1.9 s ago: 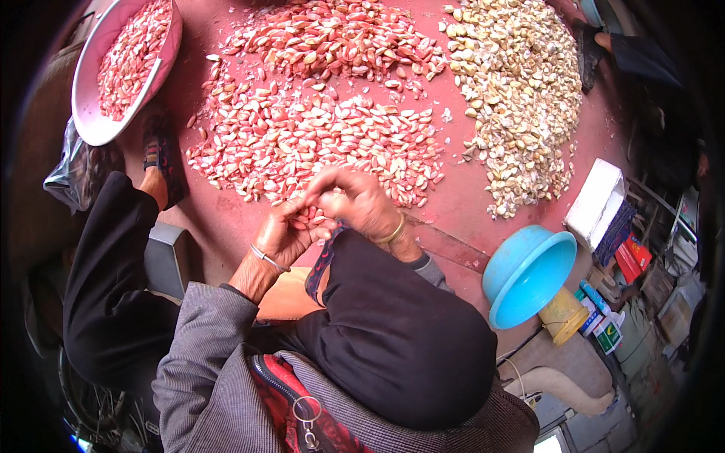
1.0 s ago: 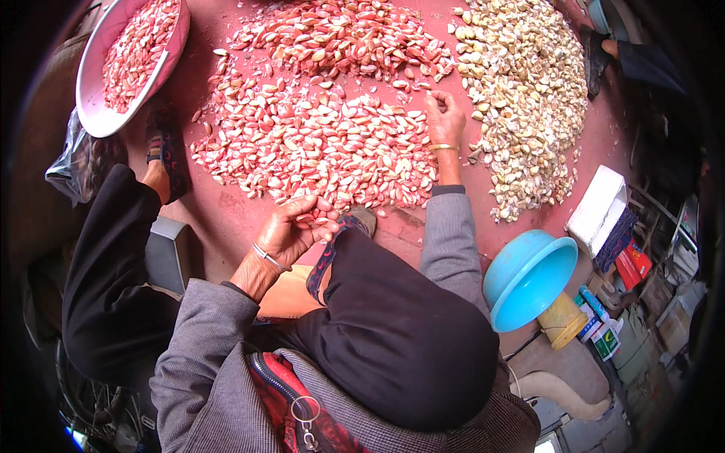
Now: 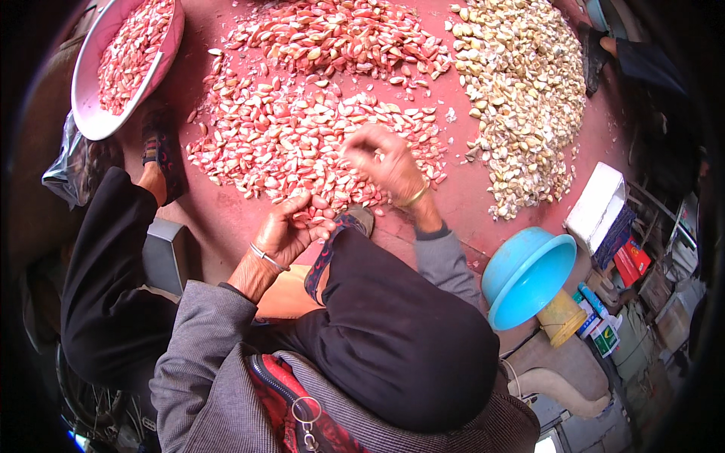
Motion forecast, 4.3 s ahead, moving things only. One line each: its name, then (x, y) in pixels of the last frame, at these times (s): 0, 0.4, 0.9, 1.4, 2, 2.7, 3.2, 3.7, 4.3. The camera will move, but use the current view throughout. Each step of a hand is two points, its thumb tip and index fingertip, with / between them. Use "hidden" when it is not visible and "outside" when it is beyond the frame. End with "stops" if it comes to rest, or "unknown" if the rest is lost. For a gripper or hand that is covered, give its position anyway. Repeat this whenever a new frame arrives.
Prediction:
right hand: (351, 155)/(350, 150) (381, 110)/(379, 105) (439, 110)/(430, 105) (446, 78)/(437, 76) (442, 105)/(433, 101) (430, 83)/(432, 81) (456, 101)/(457, 99) (465, 95)/(461, 93) (467, 90)/(459, 82)

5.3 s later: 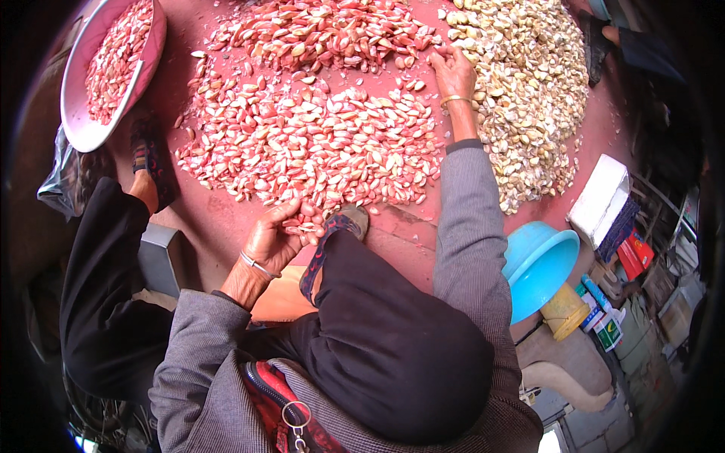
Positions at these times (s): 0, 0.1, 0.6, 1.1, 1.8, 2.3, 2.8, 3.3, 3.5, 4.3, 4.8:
handful of pink garlic cloves: (302, 222) (302, 221) (301, 222) (301, 223) (300, 222) (300, 222) (299, 222) (299, 222) (300, 222) (309, 220) (242, 200)
small bunch of pink garlic cloves: hidden hidden hidden (421, 110) (424, 114) hidden hidden hidden hidden (392, 153) (406, 110)
left hand: (290, 196)/(307, 211) (289, 196)/(306, 210) (289, 195)/(307, 210) (289, 195)/(307, 210) (290, 194)/(307, 210) (289, 195)/(305, 210) (288, 197)/(303, 211) (287, 196)/(304, 209) (288, 196)/(305, 210) (289, 182)/(311, 199) (210, 172)/(238, 180)
right hand: (429, 57)/(438, 56) (425, 56)/(434, 55) (410, 85)/(417, 79) (429, 89)/(423, 88) (418, 114)/(419, 110) (430, 77)/(424, 69) (429, 71)/(423, 65) (410, 83)/(416, 77) (412, 86)/(417, 84) (419, 127)/(406, 127) (398, 86)/(387, 67)

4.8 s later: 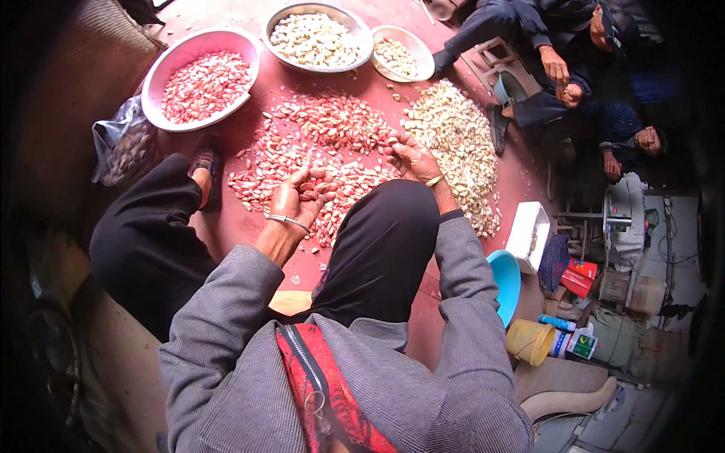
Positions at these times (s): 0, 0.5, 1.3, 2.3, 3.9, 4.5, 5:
handful of pink garlic cloves: (316, 186) (315, 165) hidden hidden hidden hidden hidden
small bunch of pink garlic cloves: (398, 155) (395, 94) hidden hidden hidden hidden hidden
left hand: (302, 165)/(320, 172) (297, 149)/(321, 149) (213, 99)/(222, 97) (326, 296)/(342, 267) (313, 197)/(308, 195) (320, 198)/(315, 192) (334, 196)/(307, 197)
right hand: (395, 144)/(390, 136) (404, 82)/(394, 78) (222, 105)/(228, 94) (444, 147)/(438, 144) (403, 153)/(403, 147) (382, 155)/(382, 150) (375, 153)/(377, 152)

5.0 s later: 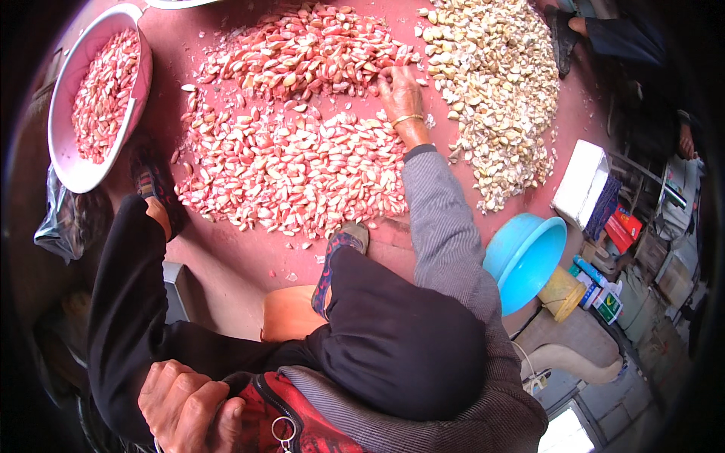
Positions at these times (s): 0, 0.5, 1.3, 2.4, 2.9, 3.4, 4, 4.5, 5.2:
small bunch of pink garlic cloves: hidden (404, 124) (391, 122) (373, 133) hidden hidden hidden hidden (328, 142)
left hand: (250, 399)/(218, 394) (238, 404)/(219, 397) (250, 408)/(219, 398) (231, 414)/(218, 405) (226, 418)/(215, 409) (231, 415)/(220, 406) (237, 412)/(224, 400) unknown
right hand: (378, 81)/(382, 78) (418, 113)/(415, 108) (391, 121)/(391, 113) (377, 129)/(378, 118) (406, 104)/(404, 103) (403, 95)/(408, 92) (403, 98)/(409, 102) (389, 93)/(396, 93) (328, 136)/(329, 132)

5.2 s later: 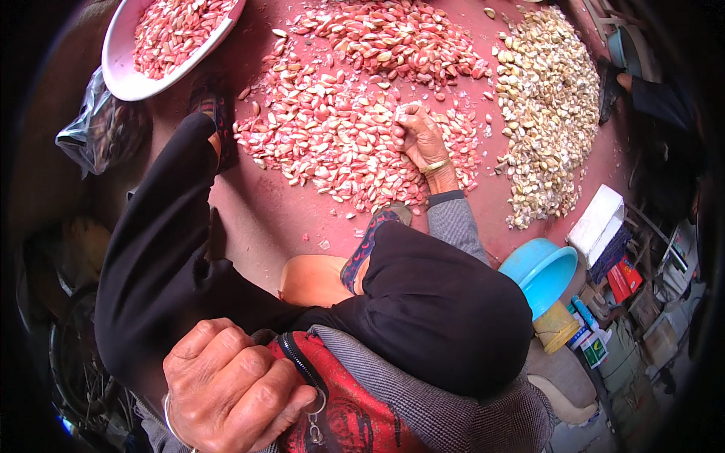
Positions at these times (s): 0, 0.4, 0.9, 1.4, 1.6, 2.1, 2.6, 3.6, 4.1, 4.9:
small bunch of pink garlic cloves: (401, 122) (385, 119) (375, 167) (394, 187) (387, 183) (411, 160) hidden hidden hidden hidden
left hand: (323, 391)/(288, 367) (276, 345)/(252, 335) (370, 158)/(369, 155) (392, 179)/(393, 176) (378, 171)/(385, 170) (348, 158)/(358, 153) (328, 146)/(334, 135) (322, 381)/(350, 321) (315, 353)/(345, 290) (322, 346)/(347, 285)
right hand: (403, 117)/(403, 114) (373, 123)/(382, 121) (370, 170)/(373, 161) (398, 184)/(394, 178) (396, 175)/(392, 172) (402, 137)/(394, 132) (306, 8)/(313, 3) (456, 100)/(446, 83) (476, 109)/(469, 100) (428, 110)/(427, 102)

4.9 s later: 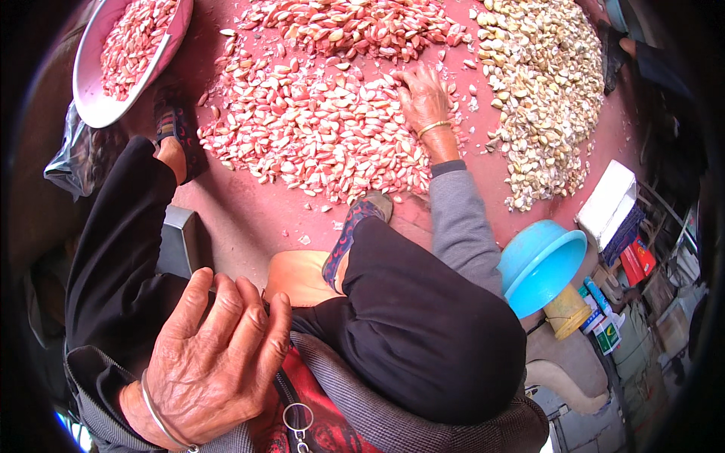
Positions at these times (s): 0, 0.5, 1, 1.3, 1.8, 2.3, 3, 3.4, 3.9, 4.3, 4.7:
right hand: (401, 87)/(400, 78) (404, 91)/(402, 84) (426, 106)/(419, 109) (444, 85)/(441, 80) (424, 70)/(420, 62) (424, 71)/(421, 65) (409, 84)/(412, 78) (454, 96)/(453, 91) (417, 78)/(419, 69) (409, 73)/(408, 66) (407, 77)/(411, 73)

